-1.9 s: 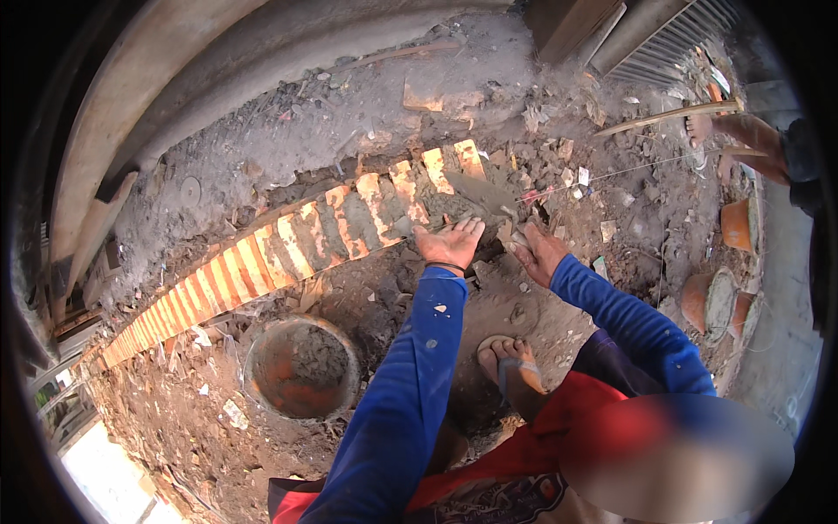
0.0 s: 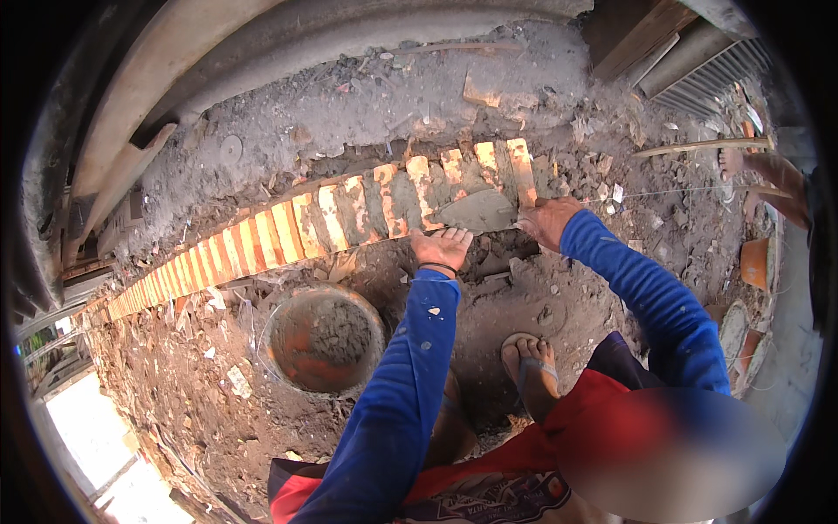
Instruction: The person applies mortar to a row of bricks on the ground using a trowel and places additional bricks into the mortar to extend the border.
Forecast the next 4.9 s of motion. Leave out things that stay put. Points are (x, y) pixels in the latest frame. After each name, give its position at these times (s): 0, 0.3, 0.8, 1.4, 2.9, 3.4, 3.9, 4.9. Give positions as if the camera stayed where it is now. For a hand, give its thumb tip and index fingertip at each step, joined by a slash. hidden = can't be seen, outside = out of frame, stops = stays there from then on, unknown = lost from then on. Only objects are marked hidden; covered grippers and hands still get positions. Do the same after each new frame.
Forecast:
metal trowel with wooden handle: (484, 212) (501, 201) (506, 215) (516, 189) (532, 163) (530, 183) (473, 203) (401, 199)
left hand: (409, 228)/(446, 231) (401, 226)/(440, 230) (397, 221)/(437, 227) (393, 223)/(425, 235) (262, 377)/(277, 364) (255, 379)/(267, 364) (251, 375)/(260, 364) (284, 352)/(289, 345)
right hand: (528, 223)/(535, 217) (541, 219)/(547, 213) (542, 237)/(550, 236) (539, 212)/(547, 200) (555, 177)/(559, 182) (556, 205)/(566, 206) (493, 214)/(503, 214) (418, 209)/(436, 207)

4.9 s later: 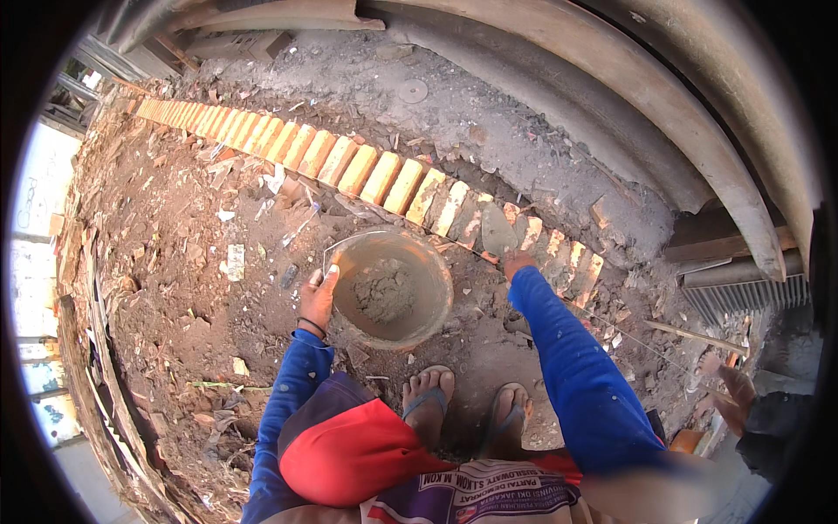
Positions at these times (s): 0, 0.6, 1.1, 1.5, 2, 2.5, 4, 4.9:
metal trowel with wooden handle: (499, 236) (458, 216) (471, 254) (365, 272) (368, 308) (362, 279) (373, 267) (372, 286)
orange mortar-stained bucket with wire handle: (390, 288) (390, 288) (372, 280) (341, 288) (352, 293) (355, 293) (348, 295) (355, 290)
left hand: (334, 270)/(336, 268) (342, 271)/(345, 260) (328, 275)/(324, 252) (316, 270)/(314, 249) (333, 274)/(331, 251) (339, 274)/(338, 250) (325, 273)/(327, 252) (323, 272)/(325, 253)
right hand: (507, 252)/(515, 260) (464, 226)/(477, 234) (493, 297)/(501, 283) (397, 314)/(397, 288) (402, 320)/(396, 304) (394, 317)/(392, 304) (400, 317)/(396, 296) (388, 330)/(384, 306)

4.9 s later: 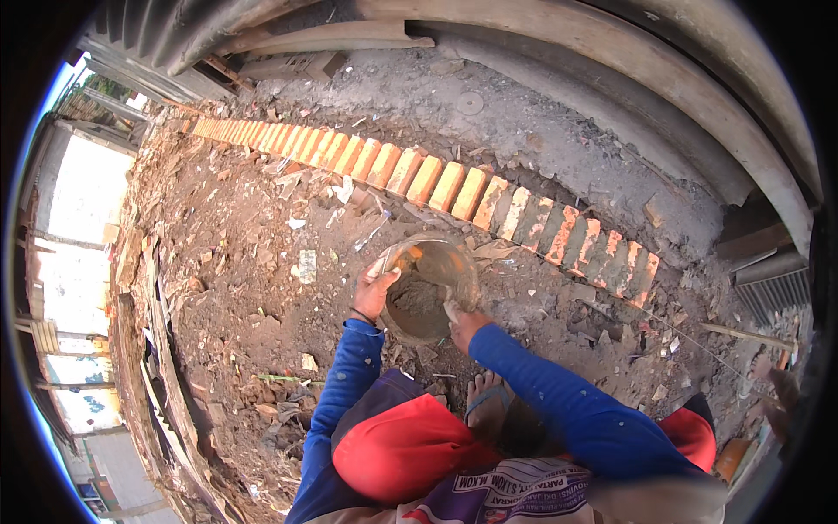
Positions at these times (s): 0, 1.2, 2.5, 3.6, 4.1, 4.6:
metal trowel with wooden handle: (443, 286) (447, 311) (436, 306) (430, 294) (445, 273) (441, 299)
left hand: (397, 272)/(398, 255) (373, 285)/(369, 268) (391, 287)/(389, 270) (405, 280)/(398, 261) stops
right hand: (458, 328)/(453, 305) (471, 349)/(479, 330) (475, 347)/(463, 326) (452, 305)/(461, 309) (455, 298)/(462, 277) (463, 315)/(459, 301)

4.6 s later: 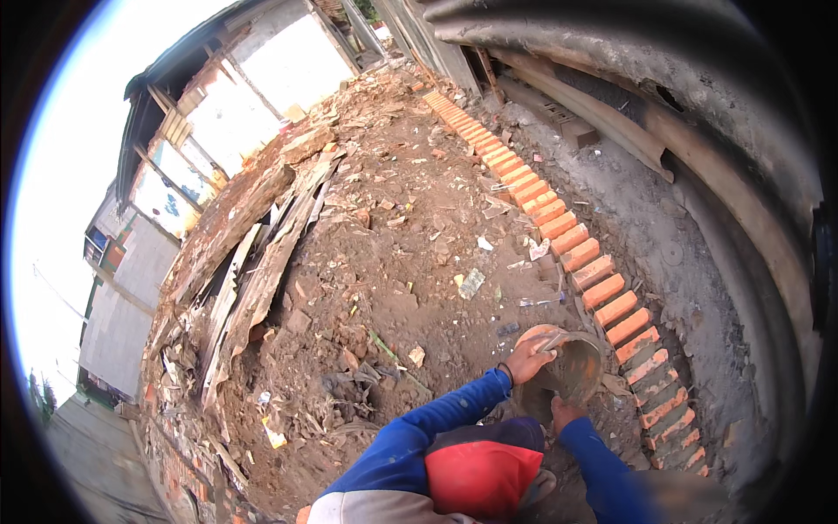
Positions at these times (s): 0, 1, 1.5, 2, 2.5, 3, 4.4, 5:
metal trowel with wooden handle: (554, 390) (550, 390) (548, 392) (633, 357) (657, 350) (671, 341) (655, 324) (653, 321)
orange mortar-stained bucket with wire handle: (557, 373) (557, 374) (553, 368) (526, 324) (528, 318) (507, 304) (479, 319) (481, 321)
left hand: (553, 355)/(557, 336) (550, 350)/(557, 336) (528, 339)/(533, 330) (488, 299)/(489, 290) (491, 300)/(492, 292) (469, 274)/(471, 272) (446, 287)/(445, 282) (446, 291)/(445, 286)
right hand: (559, 415)/(564, 402) (566, 411)/(571, 414) (562, 421)/(561, 421) (607, 373)/(618, 375) (653, 392)/(667, 382) (692, 357)/(696, 348) (673, 329)/(671, 326) (676, 325)/(673, 323)

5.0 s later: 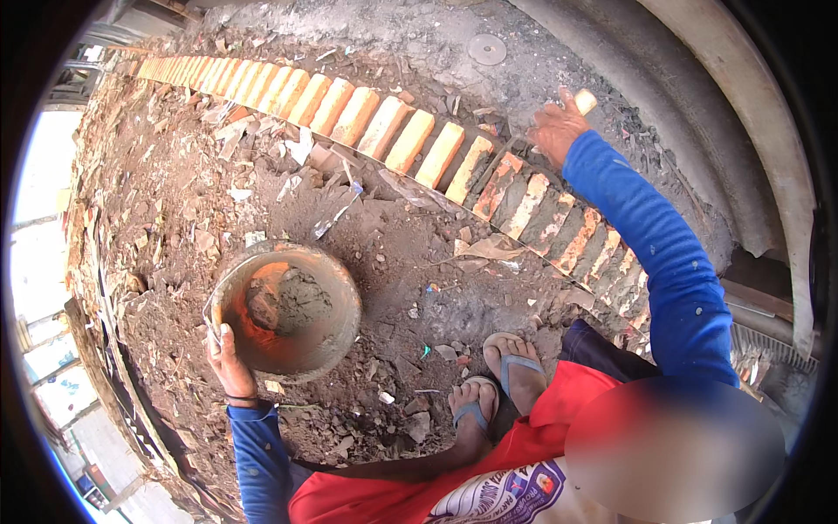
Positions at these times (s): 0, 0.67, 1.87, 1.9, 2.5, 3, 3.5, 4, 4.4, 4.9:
metal trowel with wooden handle: (504, 149) (503, 147) (383, 286) (397, 275) (520, 155) (505, 144) (505, 143) (513, 131) (508, 147) (519, 152)
orange mortar-stained bucket with wire handle: (287, 312) (285, 311) (321, 277) (321, 277) (324, 282) (322, 288) stops
left hand: (224, 329)/(224, 313) (226, 323)/(224, 305) (267, 283)/(267, 269) (267, 286)/(267, 271) (262, 295)/(258, 276) (260, 306)/(259, 287) (256, 302)/(258, 285) stops
right hand: (542, 143)/(536, 140) (539, 140)/(532, 140) (431, 273)/(446, 273) (446, 267)/(459, 267) (549, 152)/(542, 141) (537, 143)/(526, 141) (534, 151)/(523, 148) (539, 141)/(532, 139) (532, 153)/(524, 151) (539, 155)/(531, 154)

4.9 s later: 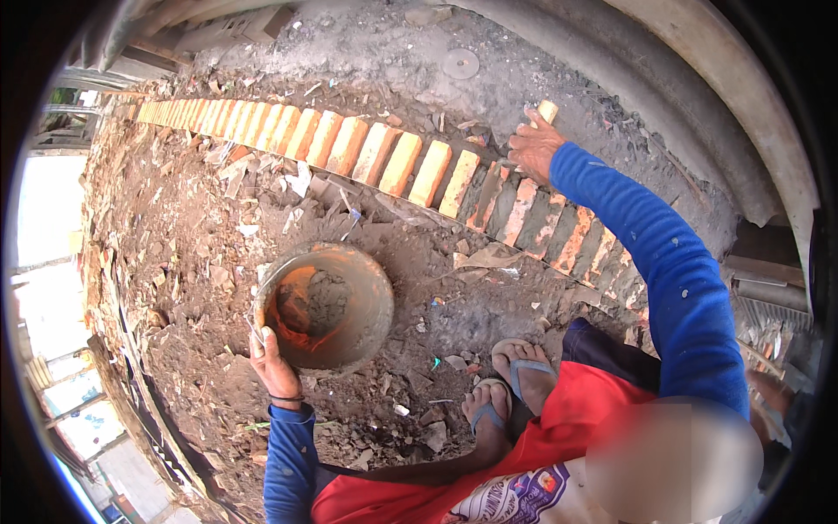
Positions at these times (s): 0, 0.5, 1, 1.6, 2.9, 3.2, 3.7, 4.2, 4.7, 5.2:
metal trowel with wooden handle: (504, 160) (488, 152) (501, 204) (517, 206) (353, 325) (424, 225) (408, 206) (343, 307) (348, 317) (335, 274)
left hand: (267, 331)/(265, 313) (265, 330)/(263, 314) (261, 334)/(259, 318) (271, 326)/(273, 311) (275, 321)/(277, 304) (271, 326)/(271, 308) (274, 319)/(274, 303) (277, 327)/(276, 308) (277, 323)/(278, 306) (289, 325)/(287, 305)
right hand: (524, 160)/(517, 160) (510, 146)/(504, 145) (537, 206)/(538, 196) (535, 208)/(551, 205) (381, 327)/(405, 318) (468, 226)/(489, 225) (470, 211)/(457, 188) (399, 302)/(385, 294) (391, 309)/(384, 303) (391, 300)/(387, 292)

